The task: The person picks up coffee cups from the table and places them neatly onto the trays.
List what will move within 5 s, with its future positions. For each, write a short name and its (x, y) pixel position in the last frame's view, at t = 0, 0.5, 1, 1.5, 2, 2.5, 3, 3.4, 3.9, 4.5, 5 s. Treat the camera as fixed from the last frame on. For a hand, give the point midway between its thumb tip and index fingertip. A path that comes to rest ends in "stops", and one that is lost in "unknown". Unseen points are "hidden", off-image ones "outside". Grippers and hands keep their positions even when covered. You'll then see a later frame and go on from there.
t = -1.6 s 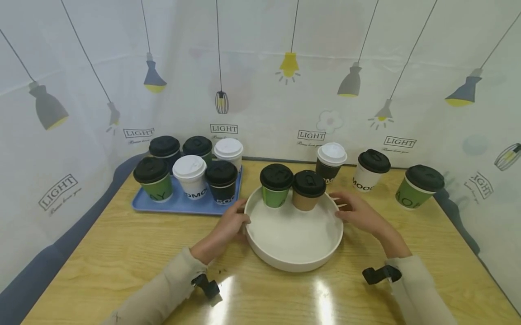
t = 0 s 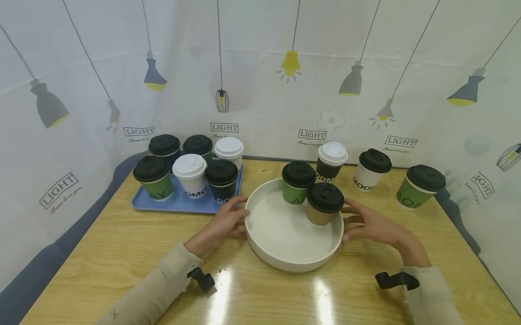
green cup with black lid: (419, 187) (419, 187) (419, 186) (419, 188) (407, 198) (390, 212) (351, 221) (303, 212) (272, 202) (268, 199) (268, 197)
right hand: (337, 211) (411, 190) (418, 179) (415, 179) (404, 188) (384, 204) (346, 216) (300, 207) (272, 195) (269, 190) (270, 189)

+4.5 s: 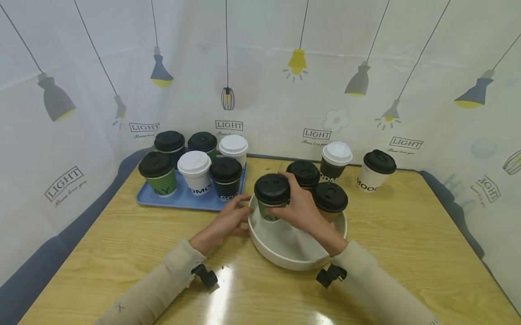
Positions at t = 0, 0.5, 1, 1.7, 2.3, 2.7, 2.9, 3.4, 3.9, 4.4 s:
right hand: (273, 188) (274, 187) (280, 191) (328, 211) (366, 193) (378, 173) (379, 167) (374, 164) (376, 167) (375, 169)

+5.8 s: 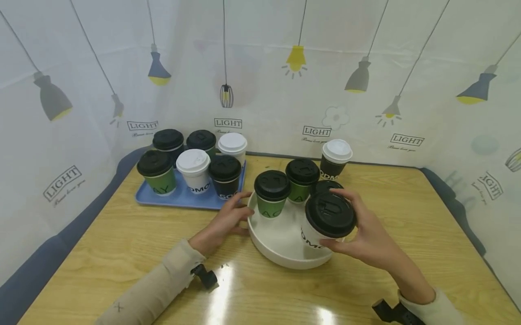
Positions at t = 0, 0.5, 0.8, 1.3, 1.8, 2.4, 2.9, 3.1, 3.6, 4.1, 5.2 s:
white cup with black lid: (327, 222) (292, 222) (284, 227) stops
black cup with white lid: (335, 160) (335, 160) (335, 160) (335, 160) (335, 160) (335, 160) (335, 160) (335, 160) (335, 160) (335, 158) (353, 169)
right hand: (323, 213) (291, 213) (283, 218) (281, 219) (283, 218) (306, 205) (349, 180) (355, 177) (351, 164) (335, 152) (349, 159)

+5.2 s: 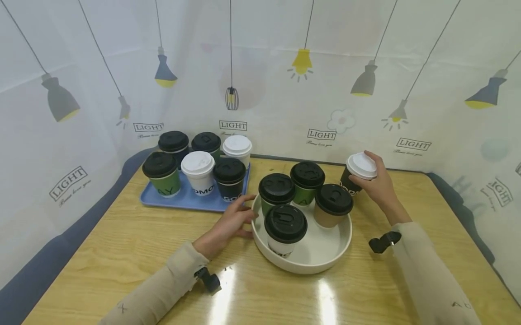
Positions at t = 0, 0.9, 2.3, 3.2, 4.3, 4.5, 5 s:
black cup with white lid: (358, 172) (385, 199) (328, 226) (327, 231) stops
right hand: (354, 163) (379, 191) (322, 219) (323, 223) (355, 199) (345, 216) (342, 219)

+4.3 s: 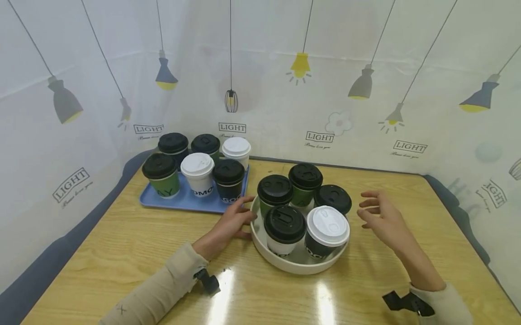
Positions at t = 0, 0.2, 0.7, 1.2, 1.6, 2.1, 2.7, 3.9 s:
round white tray: (300, 231) (300, 231) (300, 231) (300, 231) (300, 231) (300, 232) (298, 222) (300, 197)
green cup with black lid: (274, 195) (274, 195) (274, 195) (274, 195) (274, 195) (274, 195) (274, 188) (280, 164)
white cup with black lid: (285, 232) (285, 232) (285, 232) (285, 232) (285, 232) (285, 232) (283, 222) (288, 192)
black cup with white lid: (326, 233) (326, 233) (326, 233) (326, 233) (326, 233) (326, 233) (323, 224) (323, 193)
left hand: (257, 203) (257, 204) (256, 207) (256, 209) (256, 213) (256, 213) (256, 205) (264, 193)
right hand: (352, 200) (343, 217) (340, 220) (341, 221) (343, 225) (343, 226) (340, 216) (344, 191)

